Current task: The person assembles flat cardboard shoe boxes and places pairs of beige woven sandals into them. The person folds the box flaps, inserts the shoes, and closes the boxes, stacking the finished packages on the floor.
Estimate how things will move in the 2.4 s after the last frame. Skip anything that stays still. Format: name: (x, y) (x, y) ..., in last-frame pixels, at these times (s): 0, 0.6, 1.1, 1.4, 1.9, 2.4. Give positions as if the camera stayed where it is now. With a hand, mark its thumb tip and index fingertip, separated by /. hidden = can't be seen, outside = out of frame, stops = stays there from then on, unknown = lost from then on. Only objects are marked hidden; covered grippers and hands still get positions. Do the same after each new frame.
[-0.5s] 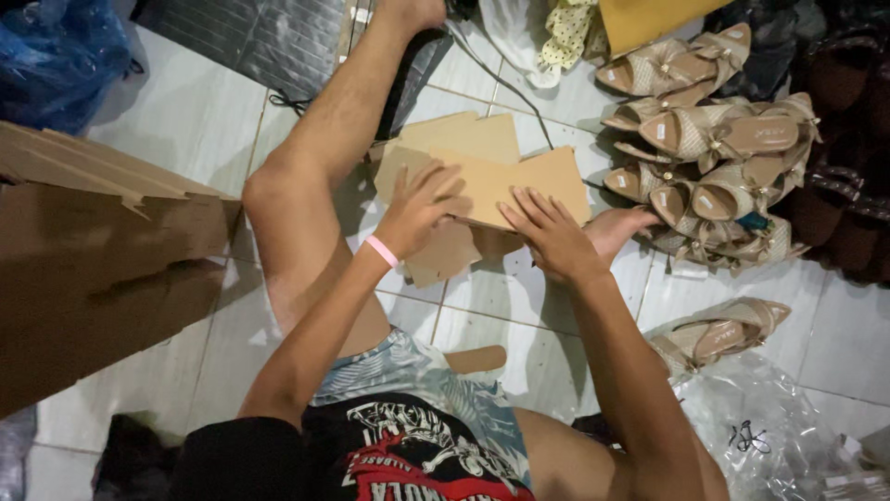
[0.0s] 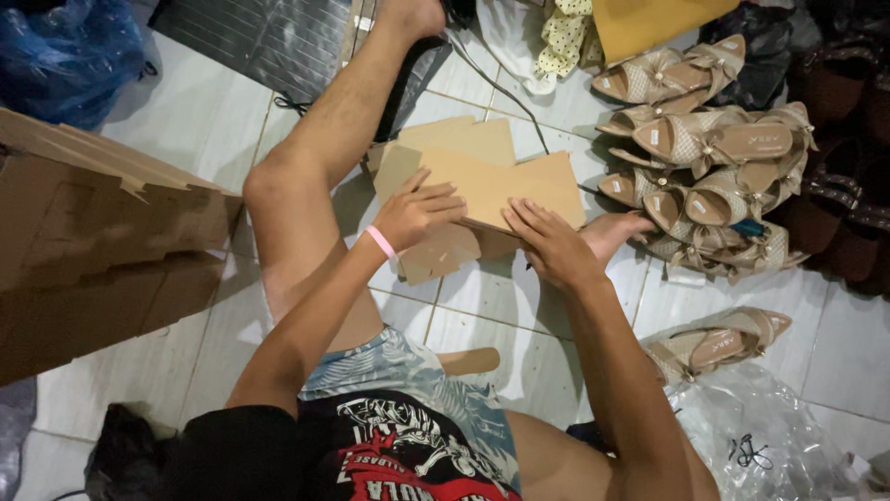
brown cardboard shoe box: (495, 206) (492, 205) (464, 201) (411, 388) outside (122, 317)
left hand: (446, 220)/(460, 214) (445, 222)/(461, 206) (452, 311)/(433, 269) outside/(276, 446) outside (87, 334)/(81, 317)
right hand: (524, 249)/(505, 211) (532, 249)/(507, 216) (506, 242)/(540, 172) (471, 474)/(616, 414) (507, 254)/(499, 200) (552, 170)/(547, 139)

